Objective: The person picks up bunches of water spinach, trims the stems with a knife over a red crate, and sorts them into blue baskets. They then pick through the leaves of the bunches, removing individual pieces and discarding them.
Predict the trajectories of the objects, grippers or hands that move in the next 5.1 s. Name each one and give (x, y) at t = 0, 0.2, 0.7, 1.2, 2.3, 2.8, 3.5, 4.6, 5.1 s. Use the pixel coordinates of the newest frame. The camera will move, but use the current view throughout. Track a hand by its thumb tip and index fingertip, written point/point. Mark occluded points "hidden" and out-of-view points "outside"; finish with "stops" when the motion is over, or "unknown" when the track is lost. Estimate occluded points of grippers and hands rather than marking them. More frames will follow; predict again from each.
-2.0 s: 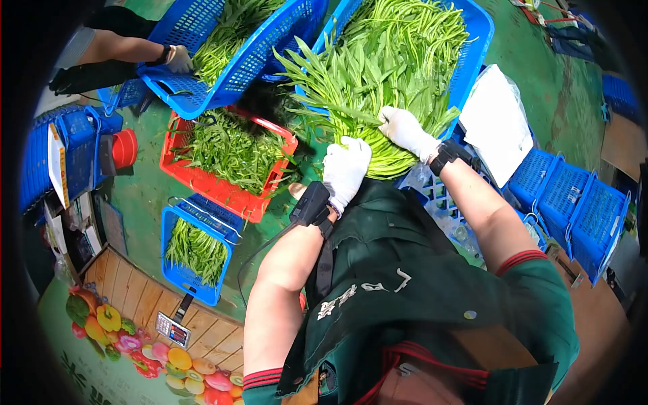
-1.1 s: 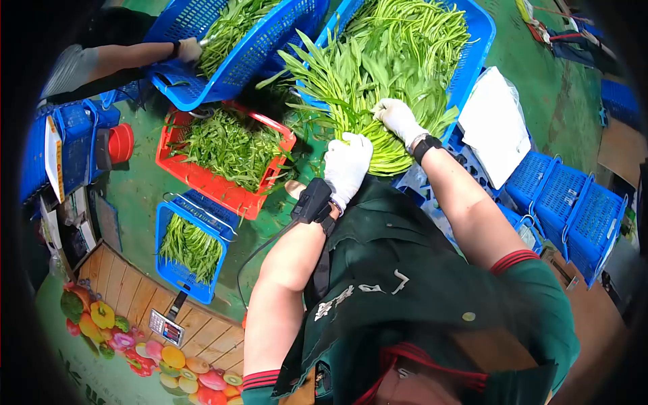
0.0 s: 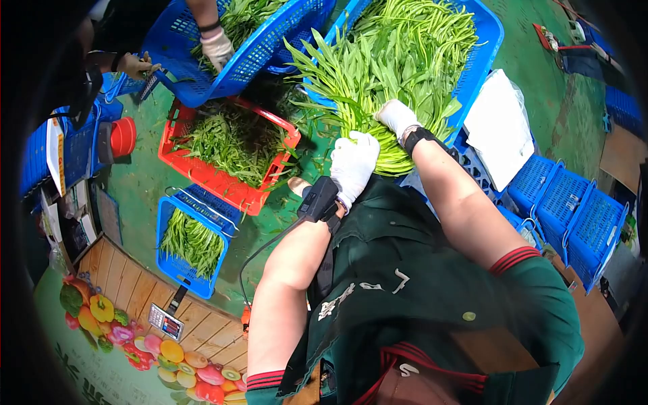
bunch of water spinach: (362, 101) (363, 100) (362, 101) (366, 105) (387, 110) (399, 94) (394, 88) (226, 192) (153, 251)
left hand: (357, 151)/(363, 137) (357, 151)/(362, 137) (358, 152)/(364, 138) (358, 151)/(363, 137) (360, 153)/(371, 138) (374, 134)/(376, 119) (385, 159)/(385, 119) (279, 245)/(270, 215) (217, 276)/(211, 262)
right hand: (375, 117)/(383, 115) (374, 117)/(382, 115) (384, 113)/(388, 111) (362, 108)/(361, 89) (407, 157)/(400, 137) (394, 204)/(390, 196) (398, 148)/(382, 134) (286, 254)/(268, 232) (191, 277)/(189, 267)

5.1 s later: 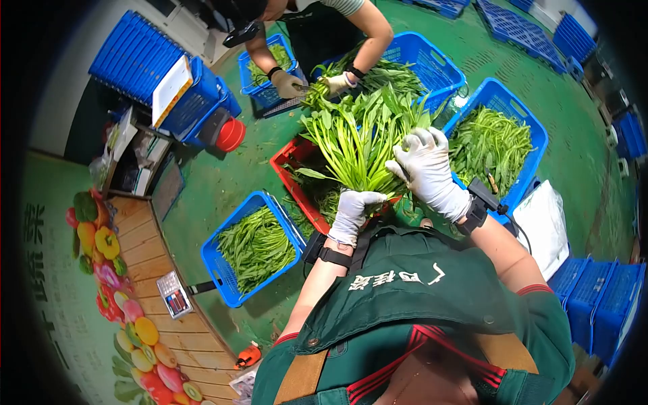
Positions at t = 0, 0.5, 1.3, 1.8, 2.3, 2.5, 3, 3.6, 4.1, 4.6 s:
bunch of water spinach: (362, 145) (315, 165) (292, 176) (279, 191) (264, 191) (260, 191) (264, 190) (264, 192) (251, 191) (258, 201)
left hand: (381, 197)/(381, 187) (343, 210)/(345, 204) (331, 211)/(330, 208) (319, 217)/(311, 209) (320, 216)/(304, 207) (320, 218)/(305, 208) (319, 217)/(304, 207) (312, 220)/(296, 213) (303, 219)/(284, 214) (316, 219)/(293, 209)
right hand: (393, 165)/(402, 155) (348, 164)/(352, 159) (322, 175)/(328, 174) (327, 189)/(331, 176) (285, 184)/(288, 175) (278, 163)/(289, 169) (287, 195)/(300, 190) (300, 167)/(304, 161) (272, 229)/(256, 220) (247, 172)/(230, 158)

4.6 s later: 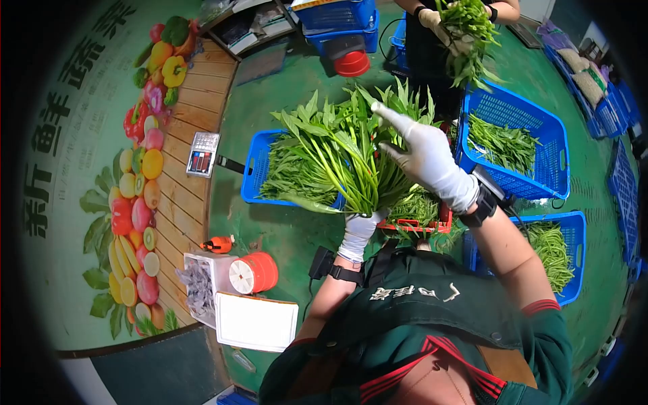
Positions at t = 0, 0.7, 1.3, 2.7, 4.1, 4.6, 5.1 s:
left hand: (388, 211)/(378, 187) (383, 209)/(378, 194) (386, 212)/(369, 188) (383, 208)/(380, 191) (381, 207)/(373, 193) (373, 202)/(369, 185) (376, 200)/(367, 182)
right hand: (384, 139)/(381, 113) (391, 141)/(388, 133) (402, 158)/(392, 149) (377, 130)/(379, 128) (357, 178)/(351, 165) (338, 201)/(326, 180) (350, 186)/(339, 159)

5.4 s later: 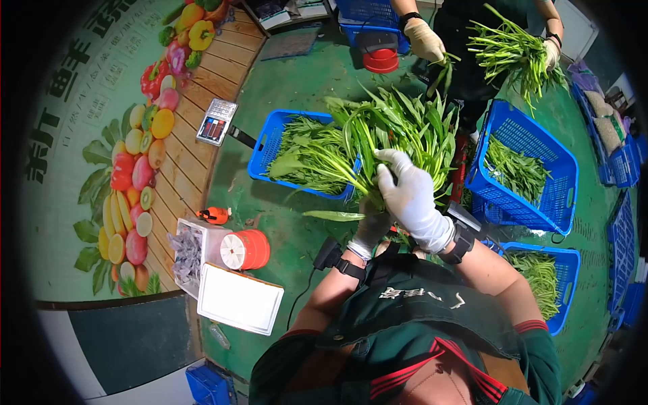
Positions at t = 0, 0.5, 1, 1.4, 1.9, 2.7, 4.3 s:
bunch of water spinach: (377, 150) (378, 148) (373, 148) (371, 152) (367, 151) (365, 156) (361, 156)
left hand: (401, 202)/(391, 181) (403, 202)/(396, 192) (387, 203)/(386, 191) (391, 205)/(388, 191) (393, 206)/(390, 189) (374, 219)/(372, 207) (358, 237)/(359, 224)
right hand: (379, 171)/(380, 156) (380, 176)/(388, 163) (389, 192)/(392, 184) (384, 193)/(372, 178) (367, 177)/(377, 165) (361, 185)/(354, 157) (361, 196)/(362, 199)

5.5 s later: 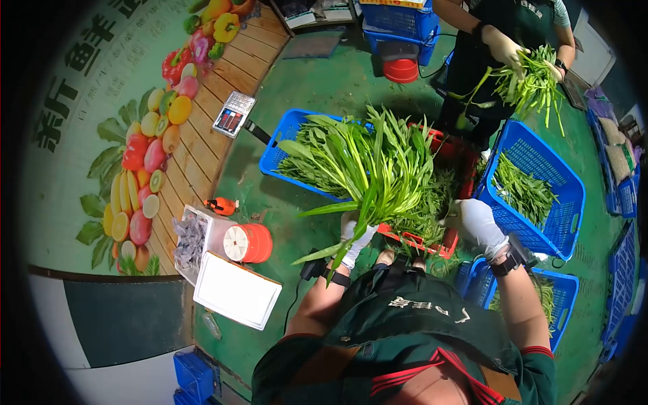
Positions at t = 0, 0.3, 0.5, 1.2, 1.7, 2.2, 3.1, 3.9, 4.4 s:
bunch of water spinach: (373, 172) (388, 177) (405, 191) (378, 175) (340, 162) (336, 159) (355, 161) (345, 161) (346, 164)
left hand: (374, 218)/(374, 203) (387, 220)/(383, 204) (383, 239)/(381, 221) (354, 219)/(359, 205) (314, 193)/(324, 184) (324, 198)/(332, 185) (339, 209)/(338, 209) (333, 213)/(336, 198) (340, 216)/(342, 196)
right hand: (443, 222)/(455, 216) (414, 137)/(403, 128) (409, 134)/(398, 125) (401, 115)/(405, 111) (336, 120)/(349, 117) (332, 145)/(351, 145) (355, 139)/(362, 148) (352, 139)/(346, 133) (350, 145)/(340, 138)

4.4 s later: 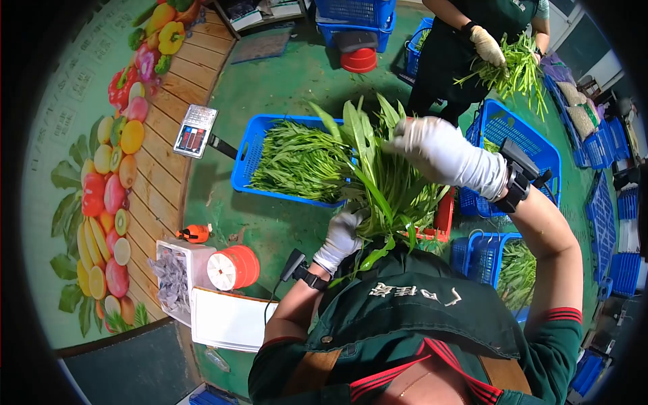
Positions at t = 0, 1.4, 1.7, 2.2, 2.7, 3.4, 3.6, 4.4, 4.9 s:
bunch of water spinach: (387, 177) (392, 176) (401, 177) (392, 168) (399, 159) (350, 155) (351, 155) (405, 156) (370, 156)
left hand: (374, 233)/(373, 210) (377, 224)/(378, 210) (380, 228)/(379, 211) (381, 227)/(381, 209) (380, 223)/(383, 210) (352, 215)/(351, 198) (356, 220)/(352, 201) (378, 211)/(384, 222) (383, 218)/(372, 192)
right hand: (408, 158)/(394, 150) (419, 169)/(420, 159) (426, 128)/(417, 122) (403, 189)/(400, 184) (397, 199)/(401, 192) (464, 174)/(466, 167) (456, 173)/(459, 165) (394, 208)/(406, 150) (433, 191)/(438, 160)

